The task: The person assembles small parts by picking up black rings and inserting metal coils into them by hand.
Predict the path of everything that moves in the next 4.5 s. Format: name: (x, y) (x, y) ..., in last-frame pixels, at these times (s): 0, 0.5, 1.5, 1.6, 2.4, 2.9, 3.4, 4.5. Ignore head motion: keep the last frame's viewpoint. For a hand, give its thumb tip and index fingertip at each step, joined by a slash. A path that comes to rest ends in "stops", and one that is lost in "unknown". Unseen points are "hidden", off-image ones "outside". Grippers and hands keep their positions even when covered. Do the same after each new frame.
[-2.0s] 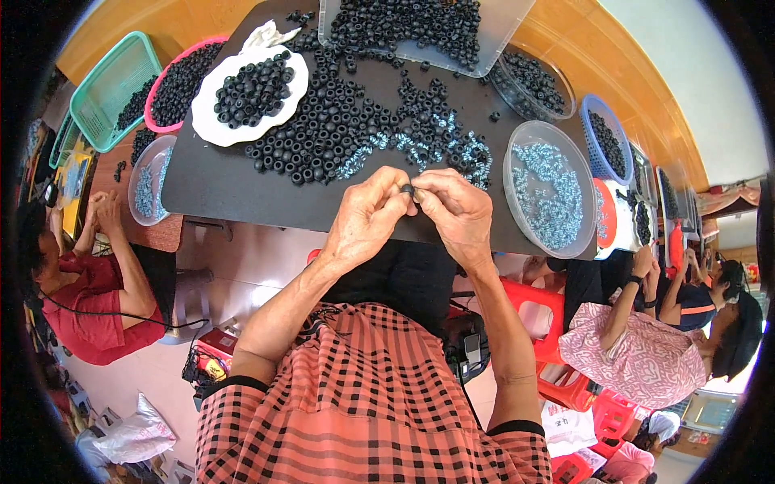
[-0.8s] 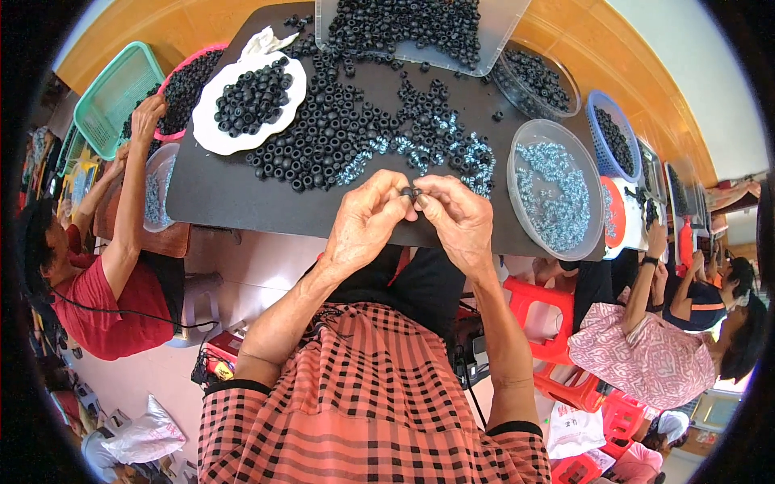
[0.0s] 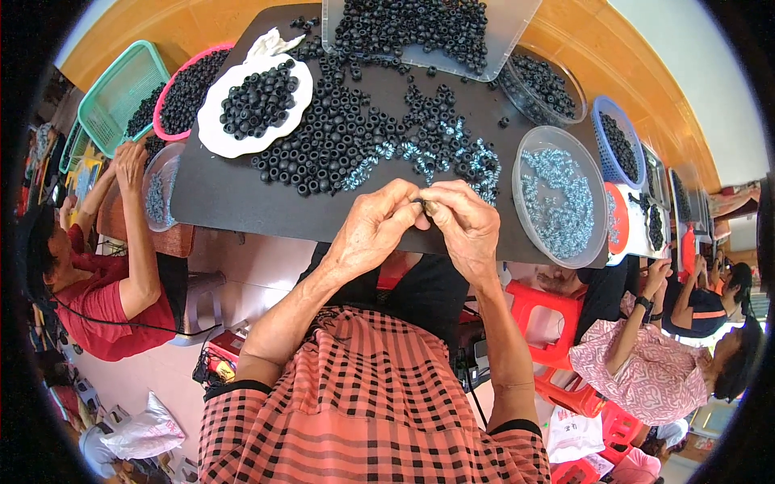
black plastic ring: (420, 203) (414, 197) (411, 195) stops
left hand: (415, 206)/(419, 207) (407, 200)/(415, 203) (406, 197)/(414, 198) (406, 198)/(413, 197) (407, 201)/(418, 200) (406, 202)/(416, 196) (406, 197)/(414, 196) (401, 193)/(411, 197)
right hand: (430, 205)/(423, 193) (422, 202)/(420, 190) (421, 201)/(420, 190) (423, 200)/(422, 186) (424, 197)/(417, 183) (426, 200)/(419, 177) (417, 212)/(423, 176) (407, 201)/(406, 171)

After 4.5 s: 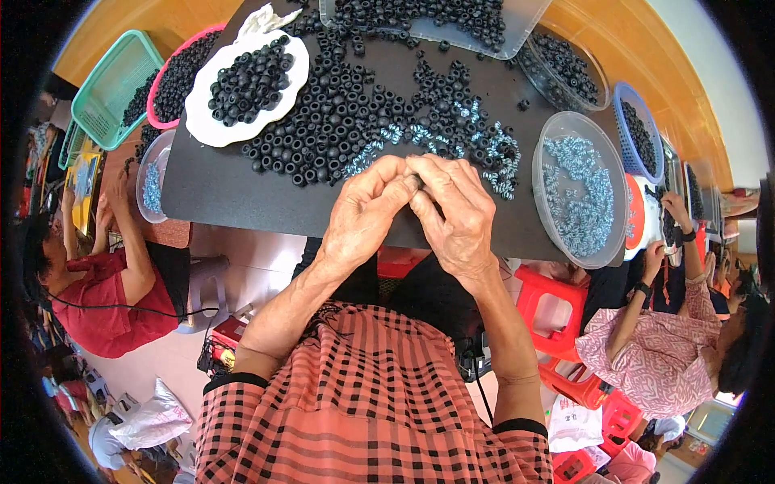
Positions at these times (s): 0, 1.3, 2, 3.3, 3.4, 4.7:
black plastic ring: (417, 181) (419, 184) (426, 184) (432, 181) (433, 182) hidden
left hand: (409, 182)/(420, 186) (410, 185)/(420, 182) (410, 184)/(421, 189) (414, 193)/(421, 201) (414, 193)/(420, 200) (417, 210)/(427, 206)
right hand: (415, 190)/(415, 158) (419, 190)/(419, 163) (419, 194)/(426, 168) (429, 183)/(437, 168) (429, 183)/(438, 167) (569, 73)/(565, 69)

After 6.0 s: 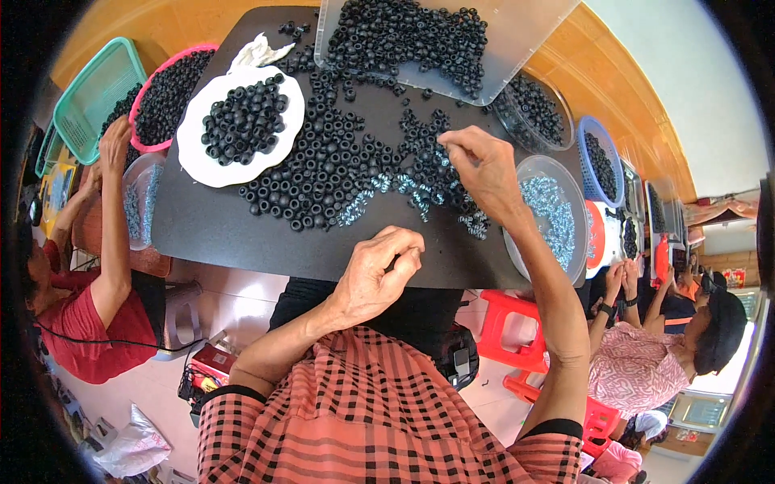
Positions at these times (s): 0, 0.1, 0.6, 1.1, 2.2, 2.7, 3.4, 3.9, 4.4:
black plastic ring: hidden hidden hidden hidden (399, 119) (419, 195) (420, 233) (420, 233) hidden
left hand: (410, 254)/(419, 250) (410, 253)/(419, 250) (411, 249)/(417, 246) (407, 249)/(413, 250) (393, 129)/(400, 113) (420, 208)/(425, 187) (414, 247)/(423, 231) (416, 246)/(425, 226) (410, 253)/(420, 231)
right hand: (454, 148)/(446, 140) (451, 151)/(442, 142) (438, 149)/(426, 139) (428, 239)/(421, 227) (411, 255)/(407, 242) (420, 251)/(415, 241) (429, 238)/(431, 236) (427, 236)/(430, 234) (415, 245)/(425, 247)

